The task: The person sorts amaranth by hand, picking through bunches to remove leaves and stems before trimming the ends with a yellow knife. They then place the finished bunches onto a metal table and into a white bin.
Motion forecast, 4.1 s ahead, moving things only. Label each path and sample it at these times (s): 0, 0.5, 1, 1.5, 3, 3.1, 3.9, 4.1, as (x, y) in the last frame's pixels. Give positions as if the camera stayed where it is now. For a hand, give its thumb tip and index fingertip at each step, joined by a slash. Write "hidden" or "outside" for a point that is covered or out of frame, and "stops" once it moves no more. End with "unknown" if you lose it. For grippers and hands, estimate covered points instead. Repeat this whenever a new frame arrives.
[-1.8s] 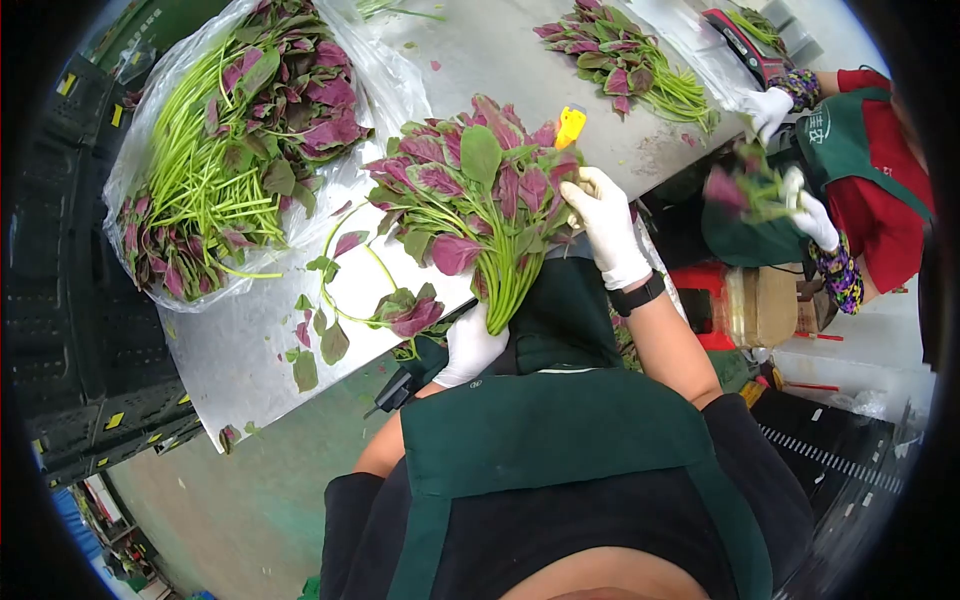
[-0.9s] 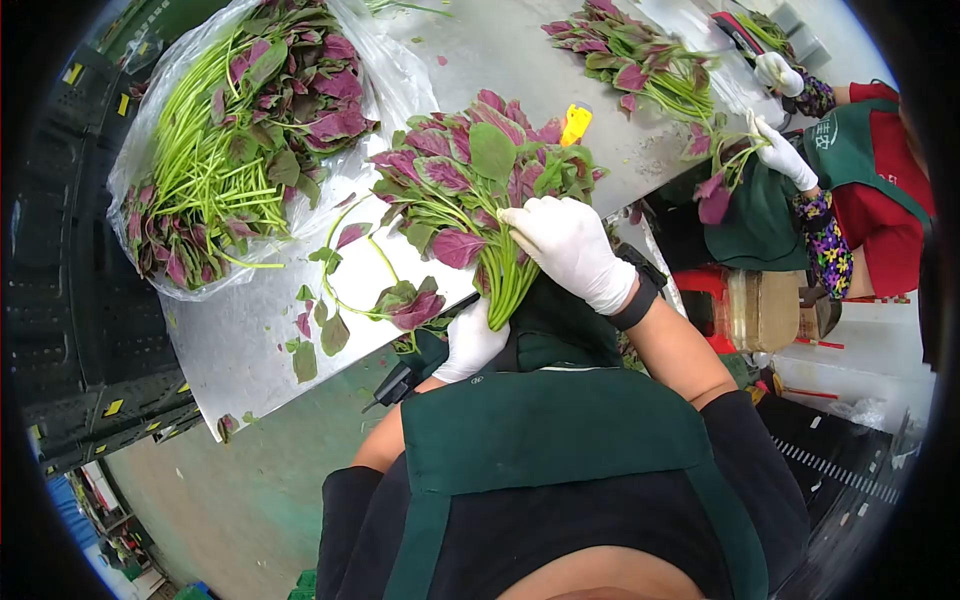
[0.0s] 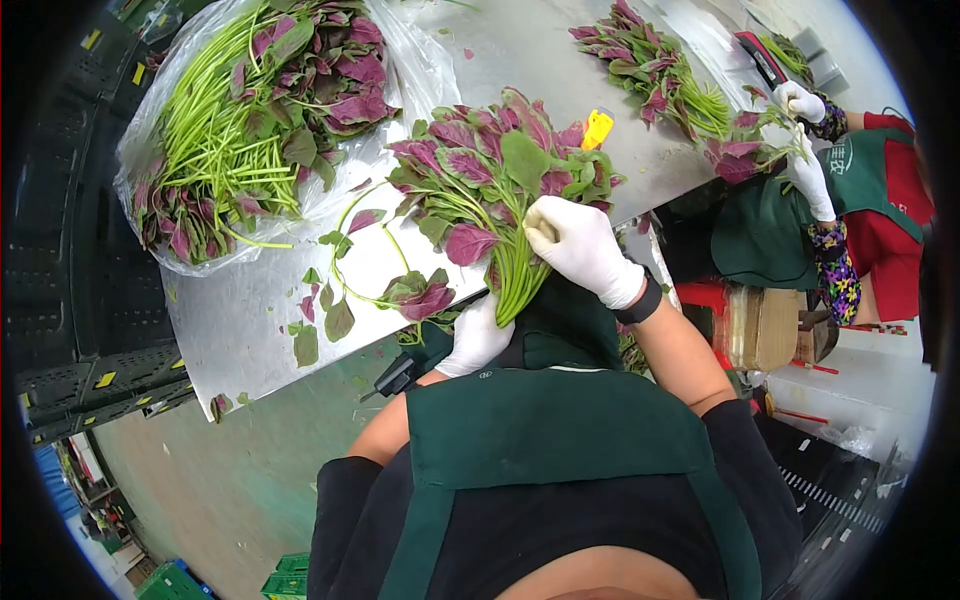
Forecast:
bunch of red amaranth: (495, 195) (505, 198) (523, 121) (528, 188) (512, 183) (528, 162) (515, 194) (515, 187)
left hand: (509, 317)/(500, 301) (507, 322)/(500, 303) (408, 272)/(415, 238) (432, 278)/(422, 262) (428, 268)/(419, 248) (423, 257)/(420, 242) (434, 275)/(433, 264) (440, 261)/(437, 255)
right hand: (533, 233)/(540, 227) (661, 209)/(663, 198) (609, 268)/(608, 253) (552, 345)/(548, 331) (543, 322)/(551, 306) (368, 437)/(371, 412) (239, 563)/(230, 538) (259, 562)/(247, 531)

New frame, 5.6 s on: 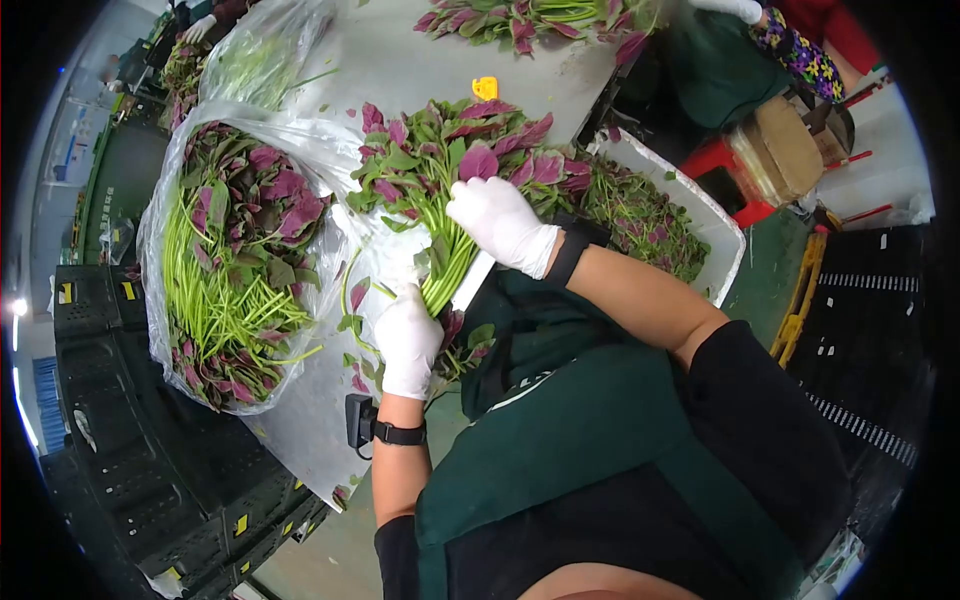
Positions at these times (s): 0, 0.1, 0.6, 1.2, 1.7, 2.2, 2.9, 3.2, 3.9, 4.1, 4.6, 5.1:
right hand: (464, 217)/(461, 216) (463, 220)/(461, 216) (599, 139)/(592, 119) (555, 156)/(547, 134) (548, 181)/(549, 175) (589, 139)/(586, 123) (554, 176)/(540, 173) (520, 183)/(521, 184) (527, 178)/(528, 175) (526, 172)/(525, 150) (510, 180)/(512, 170) (539, 180)/(541, 175)

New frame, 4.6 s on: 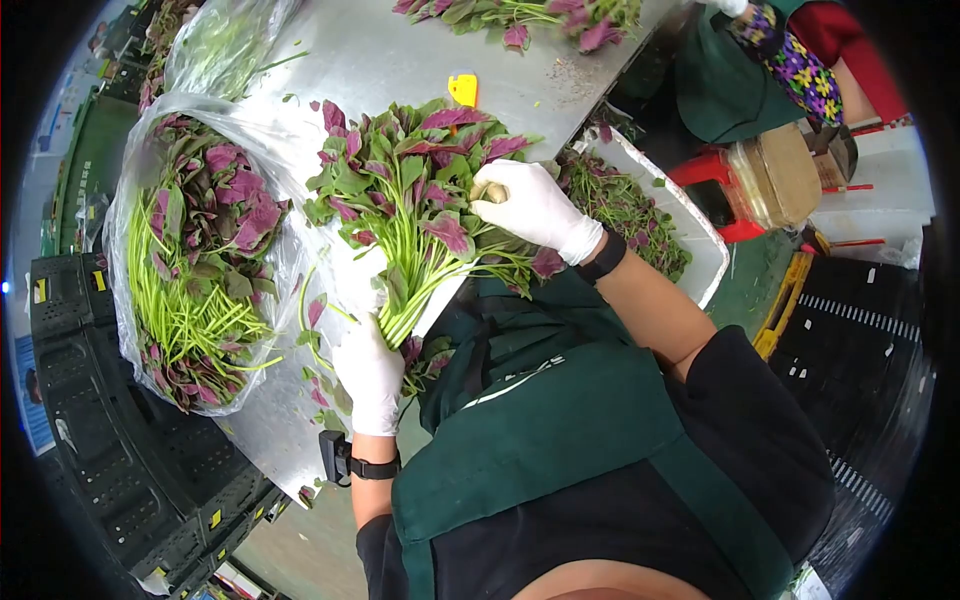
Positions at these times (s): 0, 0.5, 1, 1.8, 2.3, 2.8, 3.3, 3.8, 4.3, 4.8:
bunch of red amaranth: (420, 202) (421, 201) (416, 204) (410, 196) (389, 217) (392, 213) (384, 225) (398, 219) (404, 216) (390, 227)
thin amaranth stalk: hidden hidden hidden hidden hidden hidden hidden (390, 196) (487, 98) (378, 227)
left hand: (378, 345)/(366, 312) (376, 345)/(367, 320) (353, 336)/(351, 315) (352, 320)/(344, 306) (345, 321)/(339, 307) (346, 321)/(346, 315) (347, 321)/(345, 316) (350, 319)/(345, 310) stops
right hand: (478, 207)/(482, 195) (511, 211)/(515, 208) (591, 196)/(596, 184) (548, 302)/(553, 290) (389, 200)/(371, 179) (457, 234)/(456, 215) (362, 222)/(370, 201) (393, 216)/(394, 203) (487, 55)/(467, 65) (383, 229)/(385, 218)

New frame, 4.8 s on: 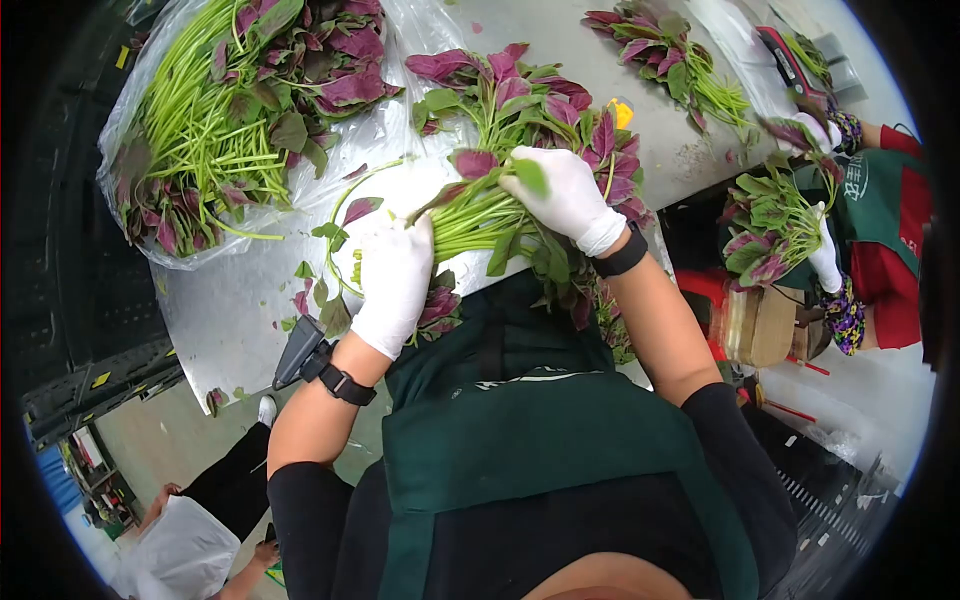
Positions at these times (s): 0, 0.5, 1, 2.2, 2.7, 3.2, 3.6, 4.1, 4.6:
bunch of red amaranth: (502, 180) (517, 180) (519, 182) (532, 162) (530, 151) (518, 176) (531, 177) stops
thin amaranth stalk: (502, 172) (721, 216) hidden hidden hidden hidden hidden hidden hidden
thin amaranth stalk: hidden hidden hidden hidden hidden (624, 180) (659, 303) hidden hidden
right hand: (508, 178)/(513, 170) (757, 188)/(745, 186) (663, 247)/(669, 242) (535, 210)/(534, 209) (539, 221)/(542, 218) (645, 189)/(649, 188) (669, 312)/(674, 306) (619, 196)/(622, 193) (587, 206)/(592, 196)

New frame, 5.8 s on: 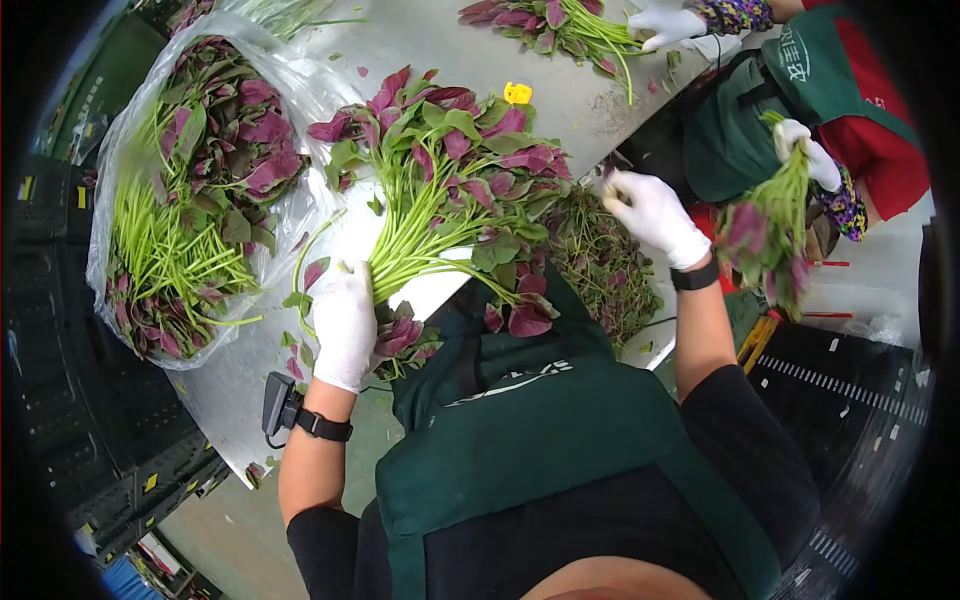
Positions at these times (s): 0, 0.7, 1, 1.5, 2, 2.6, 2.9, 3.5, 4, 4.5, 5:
bunch of red amaranth: (442, 187) (440, 175) (447, 176) (425, 188) (427, 196) (421, 207) (418, 203) (435, 198) (439, 198) (424, 201) (439, 197)
thin amaranth stalk: hidden hidden hidden hidden hidden hidden hidden (575, 107) (639, 224) hidden hidden
right hand: (603, 208)/(613, 204) (463, 238)/(462, 226) (489, 256)/(490, 246) (466, 189)/(455, 168) (486, 180)/(482, 159) (397, 188)/(392, 158) (373, 190)/(391, 171) (599, 85)/(598, 84) (656, 215)/(661, 204) (447, 220)/(437, 202) (479, 246)/(466, 225)

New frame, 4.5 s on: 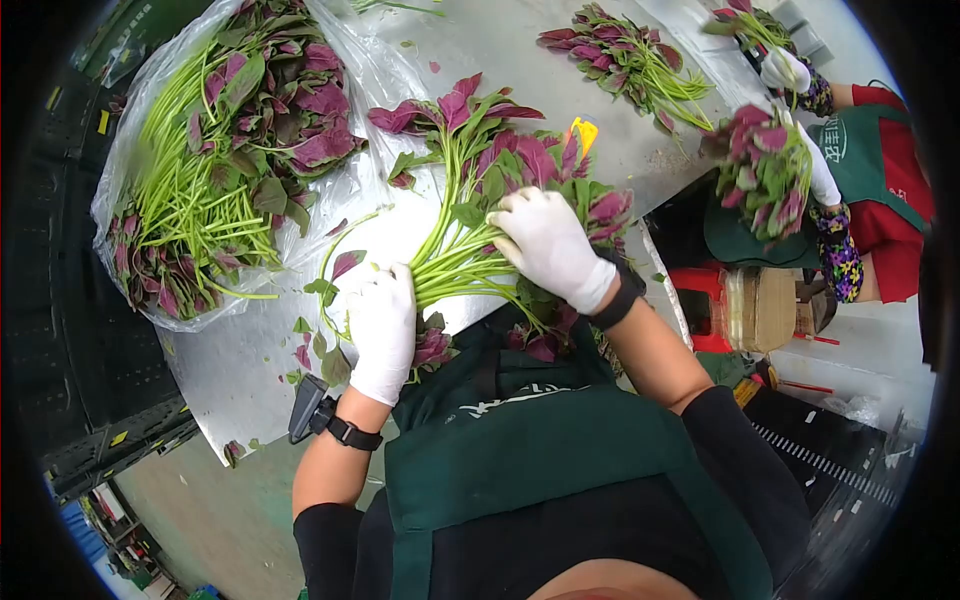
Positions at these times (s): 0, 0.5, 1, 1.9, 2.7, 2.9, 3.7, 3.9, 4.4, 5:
bunch of red amaranth: (483, 217) (499, 218) (494, 222) (496, 227) (490, 230) (487, 233) (495, 234) (499, 237) (479, 243) (483, 253)
right hand: (503, 242)/(497, 222) (530, 275)/(524, 252) (515, 208)/(517, 190) (661, 205)/(663, 200) (496, 167)/(495, 160) (515, 196)/(524, 190) (567, 276)/(568, 266) (639, 242)/(651, 235) (488, 233)/(488, 223) (514, 239)/(520, 228)

